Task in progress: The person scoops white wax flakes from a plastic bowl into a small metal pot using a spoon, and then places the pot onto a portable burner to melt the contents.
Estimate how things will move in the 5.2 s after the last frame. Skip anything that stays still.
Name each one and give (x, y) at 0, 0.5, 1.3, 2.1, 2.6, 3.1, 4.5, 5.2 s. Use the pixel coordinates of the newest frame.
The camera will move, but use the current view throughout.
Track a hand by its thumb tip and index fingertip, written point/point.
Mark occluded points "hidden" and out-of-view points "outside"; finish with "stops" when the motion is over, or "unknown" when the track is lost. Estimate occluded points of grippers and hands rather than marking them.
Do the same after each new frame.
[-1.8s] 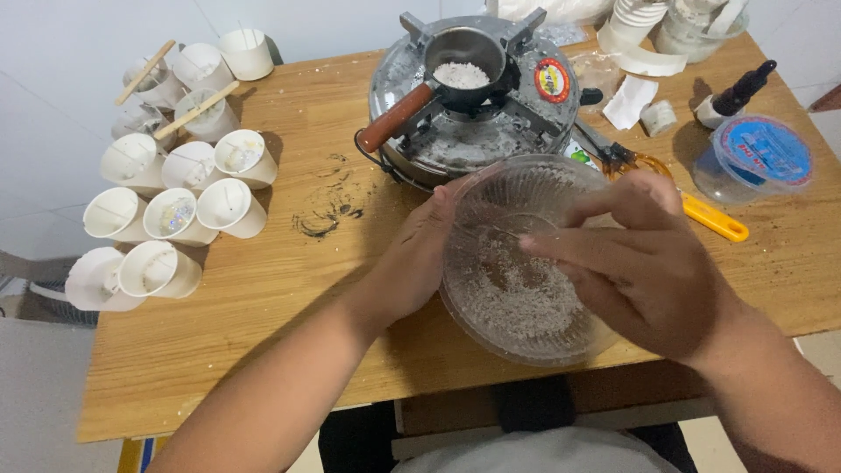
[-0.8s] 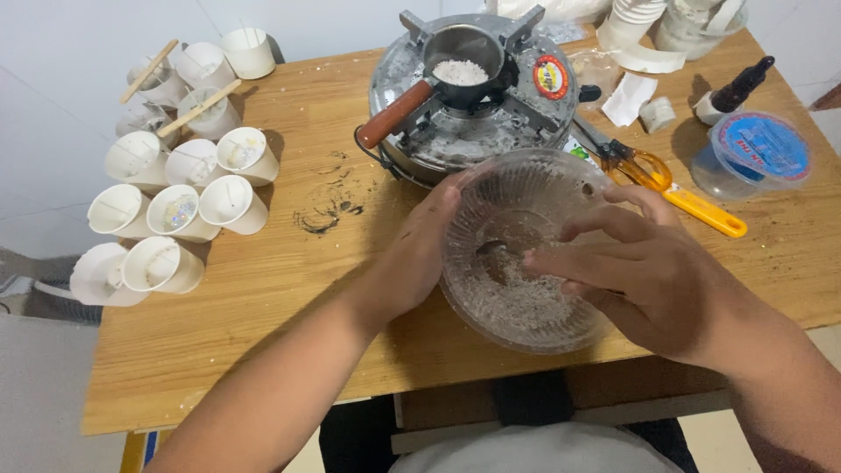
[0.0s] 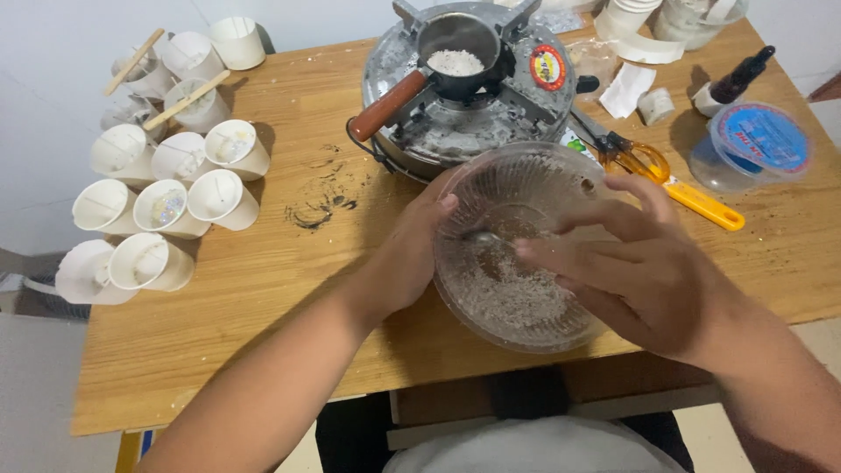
metal spoon: (507, 243) (491, 256) (502, 261) (509, 260) (503, 300) (524, 284) (513, 321) (551, 312)
left hand: (456, 188)/(501, 158) (455, 188)/(498, 161) (451, 189)/(496, 162) (457, 199)/(495, 160) (462, 208)/(497, 163) (454, 204)/(494, 166) (454, 209)/(498, 174) (460, 207)/(500, 176)
right hand: (563, 277)/(529, 252) (542, 286)/(504, 271) (555, 290)/(521, 274) (556, 286)/(527, 273) (549, 338)/(515, 323) (551, 301)/(533, 302) (551, 343)/(522, 343) (566, 313)/(543, 315)

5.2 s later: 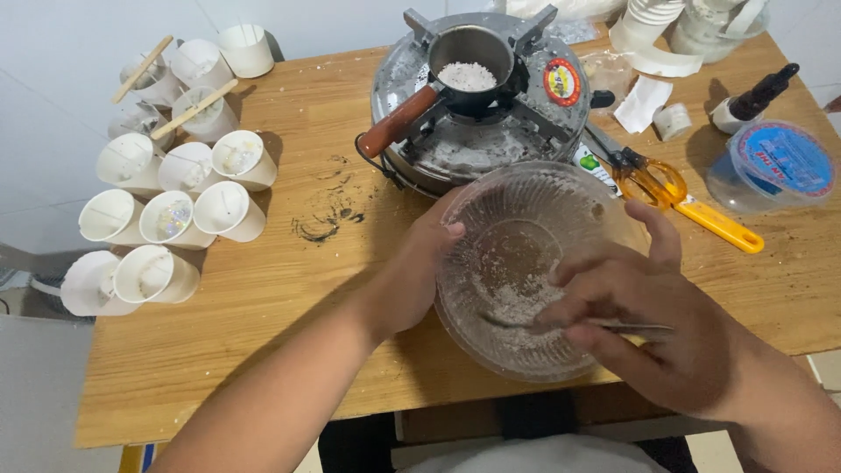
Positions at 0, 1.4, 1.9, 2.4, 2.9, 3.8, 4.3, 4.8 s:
clear plastic bowl: (534, 271) (538, 287) (531, 281) (534, 287) (536, 283) (541, 285) (544, 287) (557, 288)
metal spoon: (559, 326) (561, 272) (523, 253) (513, 297) (507, 251) (543, 292) (531, 259) (592, 247)
left hand: (467, 216)/(509, 185) (473, 235)/(514, 194) (467, 217)/(523, 189) (468, 228)/(513, 190) (468, 218)/(517, 198) (471, 226)/(518, 187) (478, 227)/(517, 197) (503, 264)/(523, 193)
right hand: (574, 328)/(551, 328) (582, 273)/(582, 283) (565, 289)/(529, 273) (562, 317)/(528, 322) (554, 290)/(524, 266) (574, 307)/(552, 299) (566, 287)/(535, 275) (635, 272)/(608, 262)

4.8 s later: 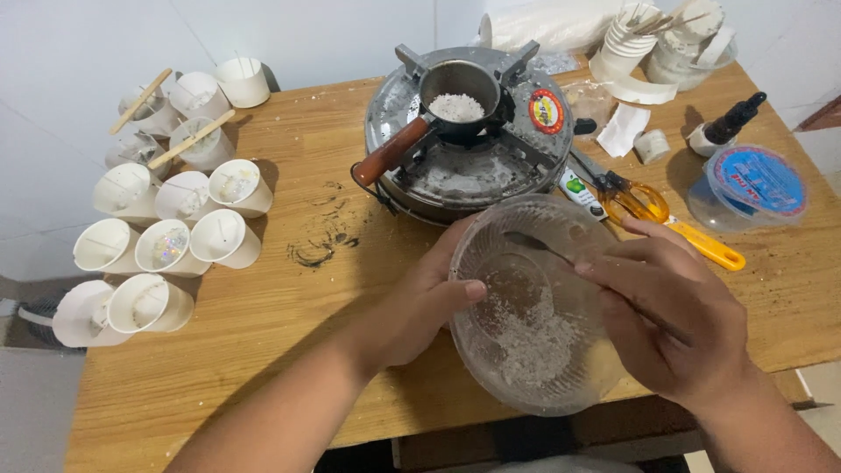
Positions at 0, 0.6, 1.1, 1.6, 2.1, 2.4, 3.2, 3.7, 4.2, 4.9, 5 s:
metal spoon: (570, 264) (552, 323) (542, 279) (544, 316) (539, 287) (522, 321) (507, 297) (543, 296) (561, 304) (580, 287) (593, 291)
left hand: (486, 282)/(505, 214) (474, 273)/(501, 226) (477, 271)/(513, 222) (471, 267)/(501, 222) (471, 262)/(503, 218) (463, 267)/(503, 221) (461, 252)/(495, 215) (467, 262)/(511, 218) (463, 266)/(508, 219) (470, 257)/(501, 215) (466, 270)/(502, 219)
right hand: (611, 287)/(585, 278) (596, 332)/(575, 338) (587, 299)/(557, 286) (586, 317)/(559, 320) (594, 300)/(560, 291) (570, 333)/(537, 325) (554, 322)/(518, 302) (564, 301)/(535, 298) (603, 315)/(569, 316) (612, 289)/(592, 310) (610, 295)/(602, 293)

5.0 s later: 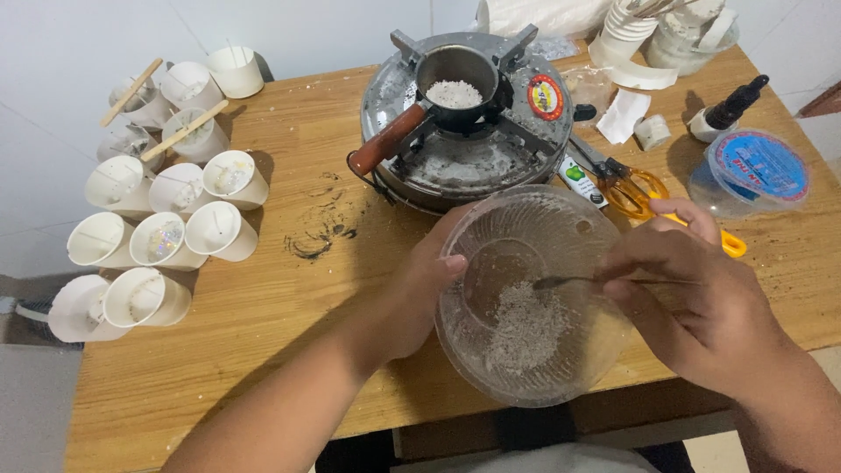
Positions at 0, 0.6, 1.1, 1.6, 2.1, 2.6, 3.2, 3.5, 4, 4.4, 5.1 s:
metal spoon: (594, 280) (557, 361) (541, 337) (556, 334) (552, 341) (557, 333) (521, 340) (533, 333) (516, 338) (526, 333) (530, 326)
left hand: (465, 259)/(501, 207) (464, 242)/(500, 196) (467, 240)/(503, 199) (469, 260)/(499, 206) (474, 241)/(522, 206) (475, 229)/(522, 199) (474, 234)/(519, 200) (466, 225)/(512, 195) (467, 231)/(511, 198) (465, 233)/(505, 197) (465, 228)/(513, 200)
right hand: (612, 283)/(604, 281) (626, 391)/(587, 400) (580, 344)/(561, 347) (589, 341)/(572, 353) (597, 356)/(566, 361) (597, 353)/(575, 363) (569, 377)/(530, 362) (582, 366)/(541, 357) (541, 369)/(525, 366) (562, 365)/(528, 358) (562, 349)/(532, 343)

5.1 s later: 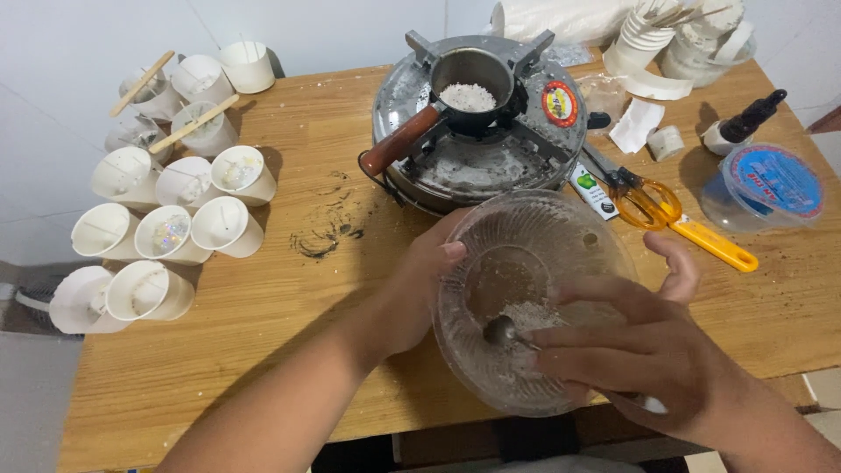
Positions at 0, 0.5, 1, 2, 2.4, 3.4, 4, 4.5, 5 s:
metal spoon: (531, 344) (512, 366) (514, 329) (500, 354) (498, 333) (485, 328) (504, 326) (525, 338) (601, 365)
left hand: (468, 243)/(517, 215) (468, 247)/(521, 217) (468, 240)/(508, 206) (467, 246)/(513, 215) (463, 243)/(513, 215) (465, 250)/(504, 220) (469, 250)/(511, 223) (462, 257)/(509, 221) (463, 255)/(501, 222)
right hand: (563, 370)/(532, 362) (560, 411)/(514, 396) (543, 358)/(517, 352) (537, 394)/(502, 380) (532, 363)/(504, 354) (554, 380)/(498, 369) (573, 368)/(519, 360) (581, 372)/(533, 362) (660, 376)/(613, 371)

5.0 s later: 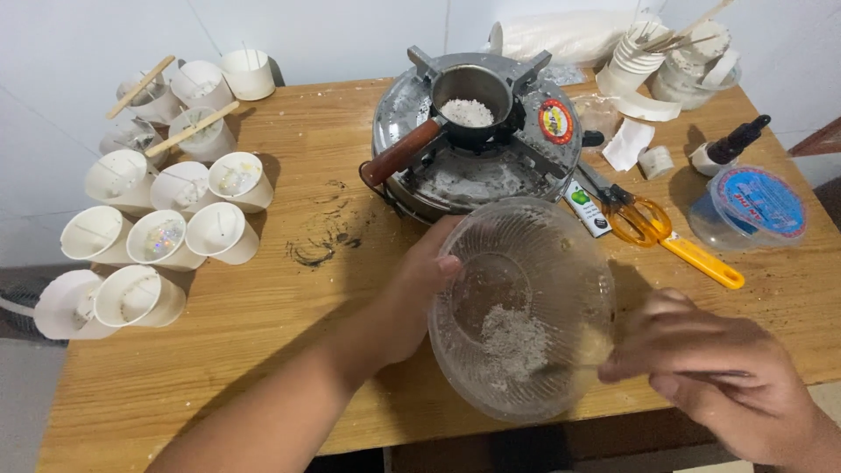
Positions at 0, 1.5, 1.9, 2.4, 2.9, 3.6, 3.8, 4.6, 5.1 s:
clear plastic bowl: (522, 309) (520, 295) (565, 321) (554, 342) (592, 336) stops
metal spoon: (594, 368) (573, 313) (604, 310) (606, 309) (619, 264) (550, 69) (537, 73) (528, 92) (534, 109)
left hand: (462, 259)/(498, 229) (425, 243)/(473, 224) (444, 241)/(506, 221) (432, 223)/(427, 279) (436, 215)/(402, 288) (454, 234)/(409, 288) (466, 246)/(404, 285) (442, 125)/(401, 65) (418, 182)/(373, 102)
right hand: (650, 378)/(606, 374) (609, 295)/(588, 315) (649, 289)/(632, 310) (661, 291)/(656, 304) (695, 237)/(695, 260) (620, 38)/(593, 50) (583, 54)/(549, 72) (555, 85)/(540, 75) (552, 111)/(555, 117)

